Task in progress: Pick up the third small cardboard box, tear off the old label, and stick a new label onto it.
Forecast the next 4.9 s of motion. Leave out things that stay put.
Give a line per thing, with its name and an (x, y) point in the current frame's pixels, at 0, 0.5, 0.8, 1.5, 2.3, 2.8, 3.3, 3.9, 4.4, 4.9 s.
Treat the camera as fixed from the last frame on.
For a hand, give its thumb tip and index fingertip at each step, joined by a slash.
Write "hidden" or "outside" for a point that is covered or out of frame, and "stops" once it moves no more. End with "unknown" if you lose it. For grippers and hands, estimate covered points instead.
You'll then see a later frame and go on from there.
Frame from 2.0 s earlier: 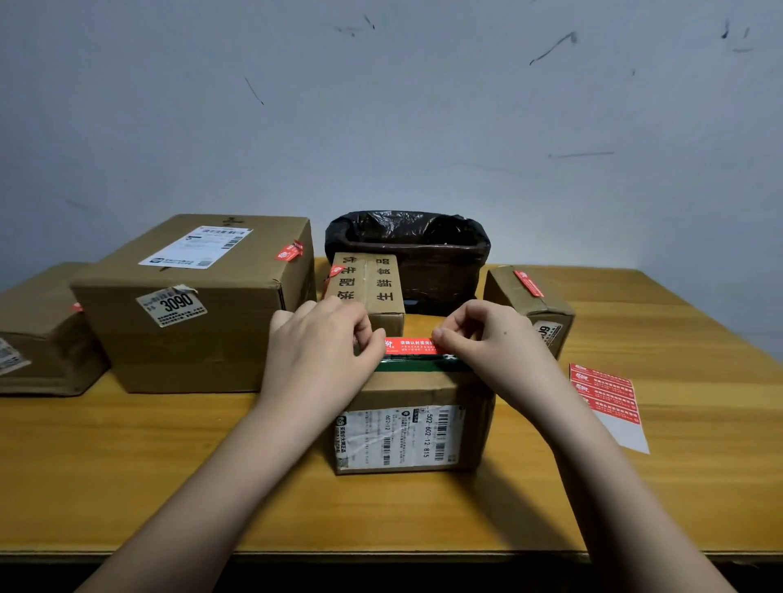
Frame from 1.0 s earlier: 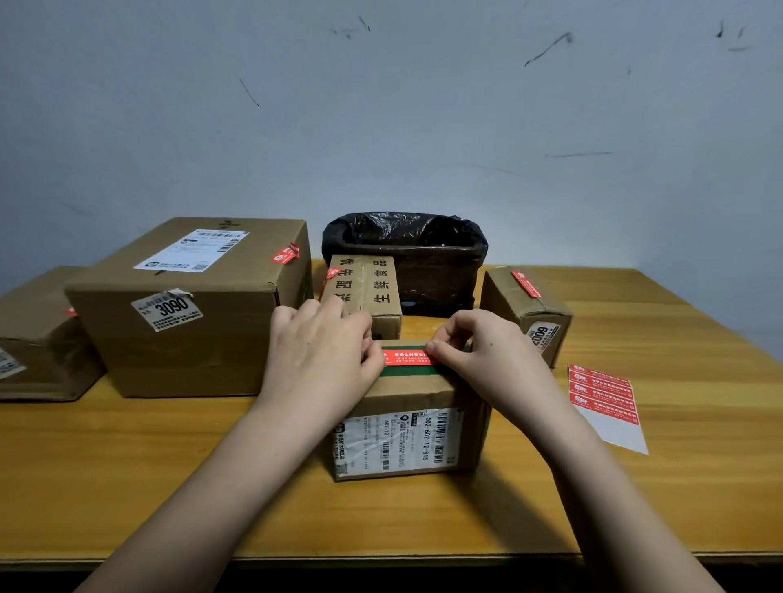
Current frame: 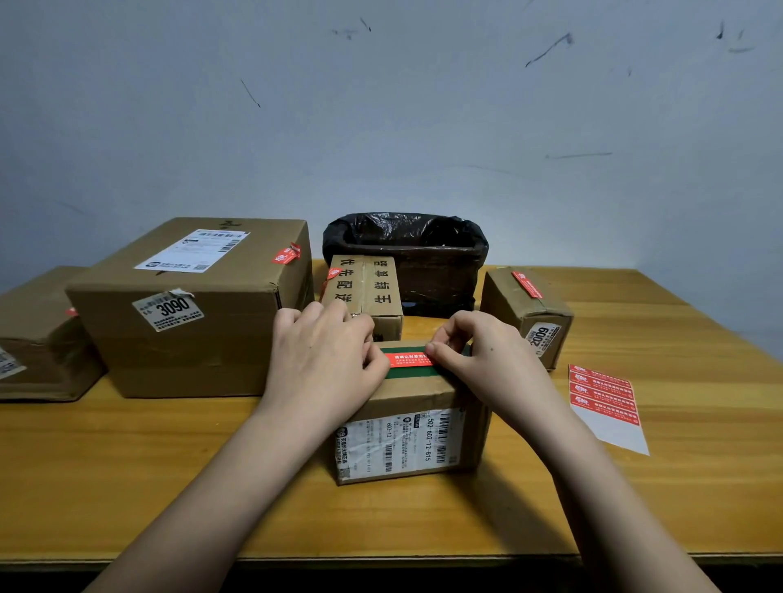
small cardboard box with green tape: (410, 412) (410, 412) (410, 412) (410, 412) (410, 412) (408, 413) (458, 424) (525, 344) (485, 301) (478, 304)
red label sticker: (404, 359) (403, 358) (407, 361) (402, 361) (396, 360) (403, 360) (462, 387) (533, 294) (487, 261) (471, 270)
left hand: (374, 334)/(360, 349) (372, 332)/(358, 346) (371, 339)/(362, 343) (392, 411)/(391, 362) (383, 416)/(376, 366) (390, 392)/(359, 333) (421, 374)/(406, 327) (519, 319)/(451, 272) (495, 264)/(473, 267) (471, 265)/(486, 280)
right hand: (423, 339)/(431, 345) (422, 338)/(427, 326) (435, 337)/(432, 303) (417, 408)/(404, 357) (423, 407)/(421, 349) (431, 412)/(441, 319) (470, 465)/(474, 330) (494, 337)/(554, 276) (457, 309)/(510, 264) (451, 313)/(486, 268)

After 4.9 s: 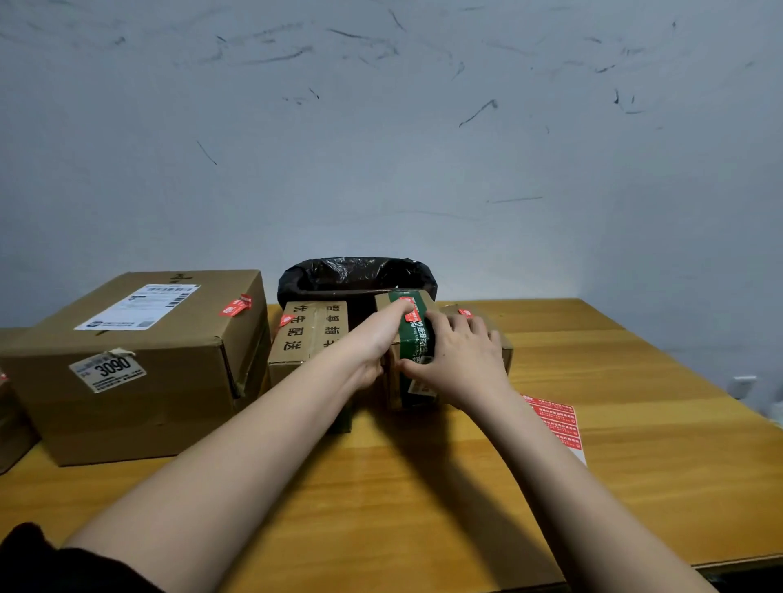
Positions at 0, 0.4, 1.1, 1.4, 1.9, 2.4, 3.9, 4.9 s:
small cardboard box with green tape: (410, 346) (414, 349) (412, 352) (410, 352) (394, 391) stops
cardboard box with printed Chinese characters: (308, 348) (308, 348) (308, 348) (308, 348) (308, 348) (306, 362) (349, 313) (347, 313)
red label sticker: hidden hidden hidden hidden hidden hidden (382, 296) (359, 292)
left hand: (412, 307)/(426, 320) (417, 310)/(419, 323) (410, 315)/(406, 326) (423, 315)/(396, 323) (354, 310)/(341, 279) (296, 341)/(274, 316) (273, 259)/(312, 278) (268, 254)/(320, 273)
right hand: (396, 354)/(428, 308) (403, 360)/(432, 316) (404, 368)/(428, 317) (404, 366)/(427, 312) (375, 332)/(372, 296) (311, 351)/(336, 309) (434, 267)/(409, 244) (406, 293)/(402, 280)

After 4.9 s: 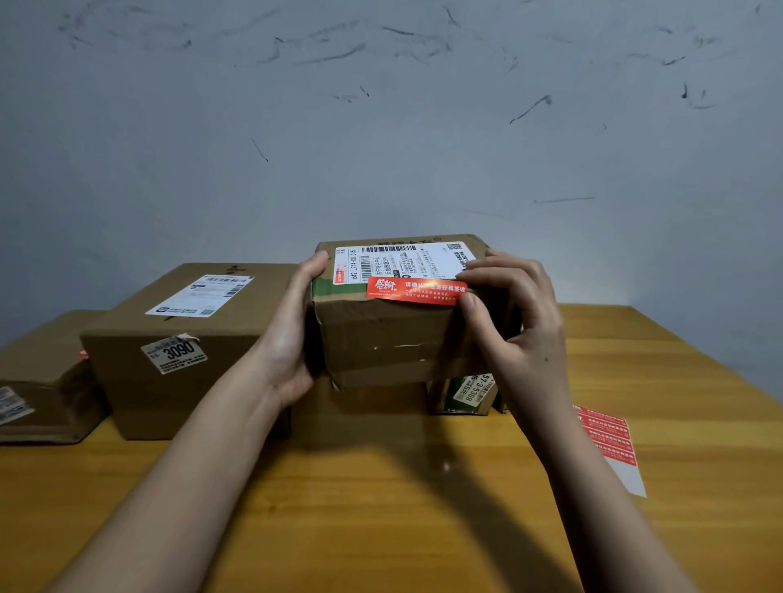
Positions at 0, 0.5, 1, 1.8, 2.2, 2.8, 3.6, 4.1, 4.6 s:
red label sticker: (417, 290) (413, 295) (416, 294) (441, 303) (442, 300) (442, 299) (441, 296) (479, 267) (501, 242)
left hand: (330, 249)/(378, 270) (334, 257)/(379, 277) (339, 258)/(380, 279) (350, 263)/(353, 276) (349, 267)/(349, 272) (349, 266)/(345, 273) (346, 267)/(345, 273) (334, 263)/(360, 273) (324, 265)/(363, 280)
right hand: (466, 292)/(461, 279) (457, 293)/(460, 290) (465, 289)/(468, 294) (424, 299)/(471, 291) (416, 297)/(469, 281) (414, 296)/(463, 279) (419, 290)/(470, 273) (493, 270)/(521, 264) (488, 283)/(522, 257)

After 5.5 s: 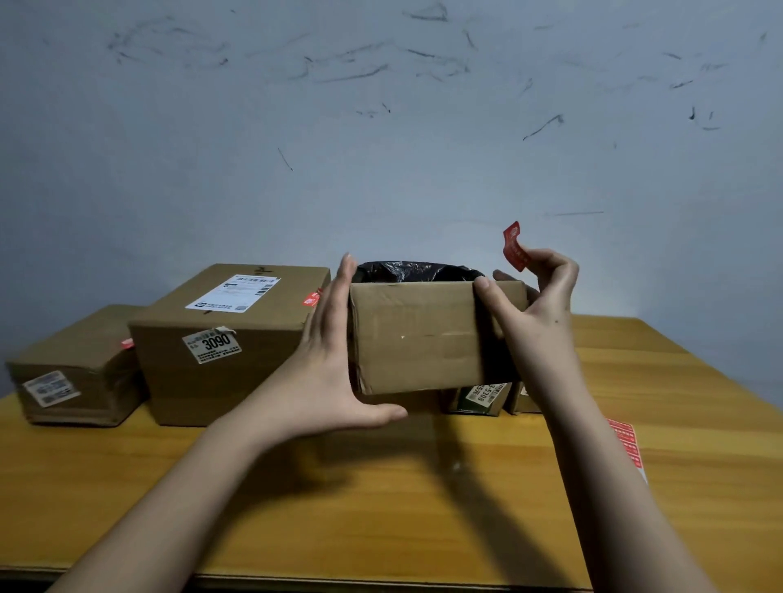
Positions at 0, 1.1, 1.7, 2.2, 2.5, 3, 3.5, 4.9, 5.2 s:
cardboard box with printed Chinese characters: (434, 336) (406, 421) (401, 432) stops
red label sticker: (514, 248) (440, 300) (429, 315) (409, 319) (404, 323) (399, 327) (402, 364) (396, 382) (396, 384)
creased red label sticker: hidden (401, 494) (390, 501) stops
left hand: (411, 414)/(352, 255) (360, 434)/(348, 336) (360, 450)/(335, 339) (377, 318)/(375, 335) (380, 298)/(386, 326) (371, 309)/(365, 331) (374, 332)/(361, 357) (381, 350)/(366, 350) (381, 351)/(367, 352)
right hand: (478, 275)/(522, 248) (464, 290)/(479, 291) (455, 302)/(467, 306) (439, 301)/(449, 304) (435, 304)/(443, 312) (435, 313)/(436, 321) (422, 343)/(435, 360) (408, 362)/(423, 369) (408, 362)/(424, 370)

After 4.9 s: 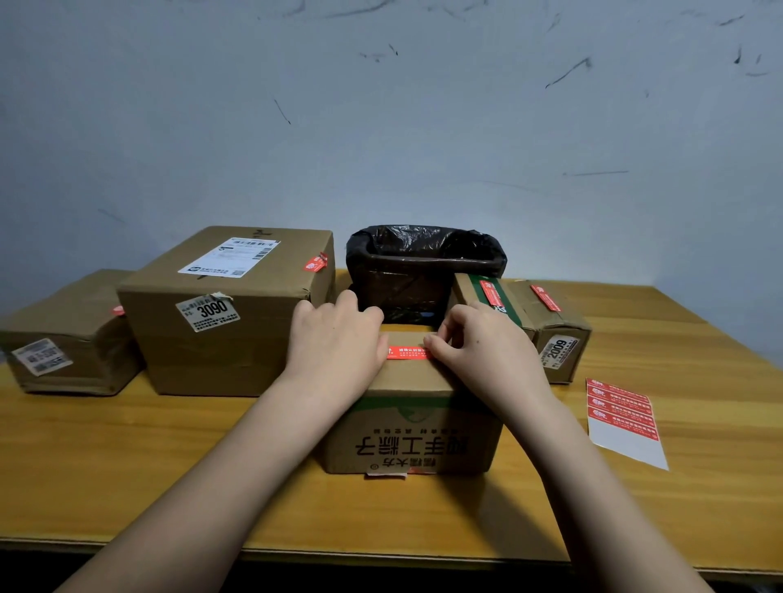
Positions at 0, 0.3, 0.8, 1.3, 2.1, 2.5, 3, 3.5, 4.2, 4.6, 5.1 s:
cardboard box with printed Chinese characters: (411, 405) (411, 405) (411, 405) (411, 405) (411, 405) (411, 405) (411, 405) (412, 405) (422, 389) (407, 331) (423, 291)
creased red label sticker: (398, 476) (398, 476) (398, 476) (398, 476) (398, 476) (398, 476) (398, 476) (402, 476) (419, 451) (427, 383) (473, 318)
left hand: (391, 318)/(375, 318) (392, 320)/(376, 320) (383, 321)/(371, 324) (364, 320)/(376, 325) (377, 328)/(388, 319) (409, 399)/(400, 362) (413, 393)/(382, 324) (383, 403)/(328, 322) (365, 386)/(335, 335) (347, 345)/(336, 330) (382, 341)/(348, 320)
right hand: (421, 332)/(437, 339) (420, 332)/(437, 340) (419, 329)/(437, 333) (441, 329)/(443, 313) (442, 320)/(428, 309) (416, 399)/(410, 354) (425, 404)/(437, 359) (443, 397)/(465, 318) (463, 333)/(471, 291) (486, 306)/(498, 275) (424, 342)/(493, 280)

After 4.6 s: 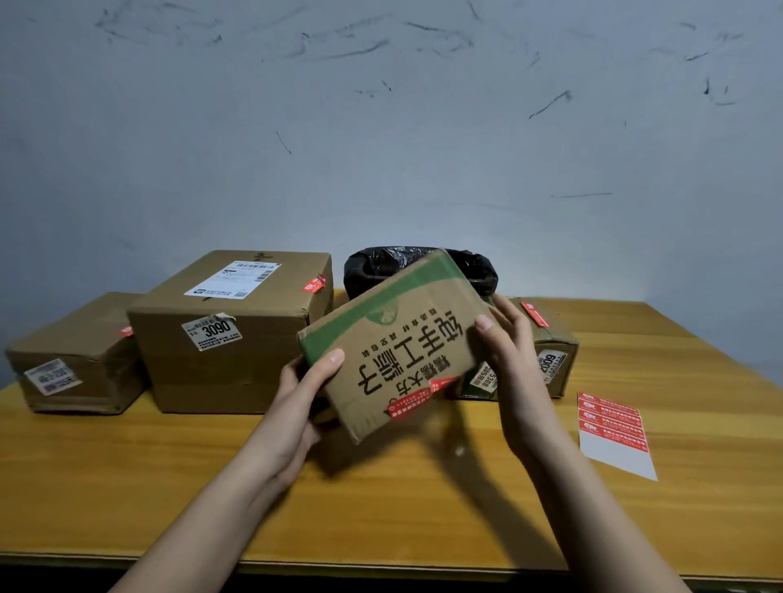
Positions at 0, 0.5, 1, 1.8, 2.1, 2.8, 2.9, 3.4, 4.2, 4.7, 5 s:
cardboard box with printed Chinese characters: (399, 346) (413, 309) (404, 366) (393, 357) (395, 358) (407, 355) (407, 355) (407, 355) (404, 344) stops
creased red label sticker: (418, 396) (461, 334) (433, 351) (413, 332) (409, 327) (415, 323) (416, 323) (420, 325) (421, 320) (428, 324) (429, 321)
left hand: (342, 360)/(333, 347) (375, 356)/(345, 337) (397, 328)/(370, 221) (364, 353)/(325, 265) (363, 362)/(321, 271) (379, 352)/(324, 276) (384, 350)/(323, 276) (380, 356)/(325, 272) (376, 348)/(315, 267) (386, 352)/(324, 265) (388, 349)/(324, 267)
right hand: (470, 322)/(484, 293) (414, 356)/(479, 298) (425, 394)/(432, 285) (430, 351)/(433, 304) (446, 335)/(449, 309) (458, 318)/(459, 314) (458, 317)/(459, 313) (460, 315)/(463, 315) (466, 296)/(460, 289) (421, 314)/(430, 318) (424, 307)/(433, 315)

